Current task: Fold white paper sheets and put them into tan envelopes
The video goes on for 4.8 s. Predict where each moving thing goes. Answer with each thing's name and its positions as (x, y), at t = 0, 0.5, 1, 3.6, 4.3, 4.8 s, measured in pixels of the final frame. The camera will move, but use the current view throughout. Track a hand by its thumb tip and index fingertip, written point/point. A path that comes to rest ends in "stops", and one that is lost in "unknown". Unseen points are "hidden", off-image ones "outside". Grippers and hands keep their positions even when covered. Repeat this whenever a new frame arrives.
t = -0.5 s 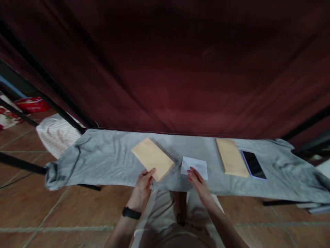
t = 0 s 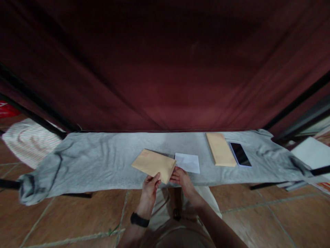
tan envelope: (154, 165) (157, 166) (163, 172) (163, 175) (152, 171) (151, 171)
left hand: (162, 175)/(155, 180) (165, 178)/(161, 181) (165, 187)/(168, 161) (164, 184)/(176, 169) (157, 178)/(161, 159) (157, 178)/(160, 160)
right hand: (175, 169)/(171, 169) (171, 173)/(169, 169) (180, 176)/(176, 173) unknown

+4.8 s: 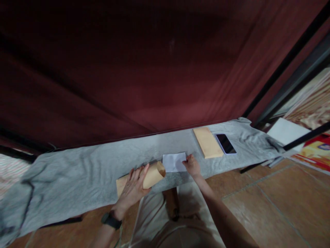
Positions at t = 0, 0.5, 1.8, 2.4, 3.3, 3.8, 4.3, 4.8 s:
folded white paper: (174, 163) (180, 160) (175, 164) (174, 169) stops
tan envelope: (141, 178) (142, 178) (146, 182) (146, 179) (151, 177) (152, 177) (152, 176) (151, 172)
left hand: (149, 185)/(148, 165) (149, 185)/(148, 165) (152, 191)/(154, 167) (151, 189)/(155, 166) (159, 186)/(162, 164) (158, 186)/(162, 164) (158, 185)/(163, 164) (158, 180)/(162, 162)
right hand: (185, 162)/(185, 159) (191, 158)/(189, 158) (186, 157)/(184, 157) (181, 166)/(178, 168) (170, 173)/(170, 180) (169, 175)/(168, 180) (172, 176)/(172, 176) (171, 173)/(172, 173)

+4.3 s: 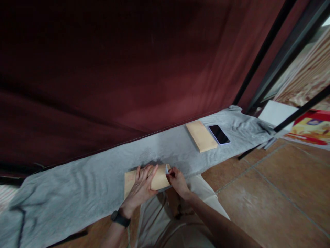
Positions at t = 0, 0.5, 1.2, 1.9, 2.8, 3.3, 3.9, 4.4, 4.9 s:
tan envelope: (147, 180) (147, 176) (153, 157) (156, 161) stops
left hand: (156, 187)/(158, 166) (155, 183)/(156, 164) (162, 172)/(160, 170) unknown
right hand: (169, 176)/(169, 176) (167, 173)/(169, 173) (167, 170)/(168, 168) (171, 180)/(164, 174) (171, 179)/(164, 172) (170, 174)/(166, 173) (169, 174)/(165, 173) (172, 182)/(165, 173) (172, 179)/(168, 171)

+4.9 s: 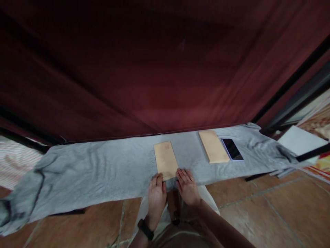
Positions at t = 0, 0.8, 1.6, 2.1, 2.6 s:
tan envelope: (166, 161) (175, 155) (169, 160) stops
left hand: (162, 183)/(163, 176) (171, 169)/(166, 164) (162, 174)/(162, 167) (173, 151)/(175, 144) (175, 159)/(179, 151)
right hand: (177, 182)/(175, 173) (177, 170)/(175, 172) (176, 185)/(171, 177) stops

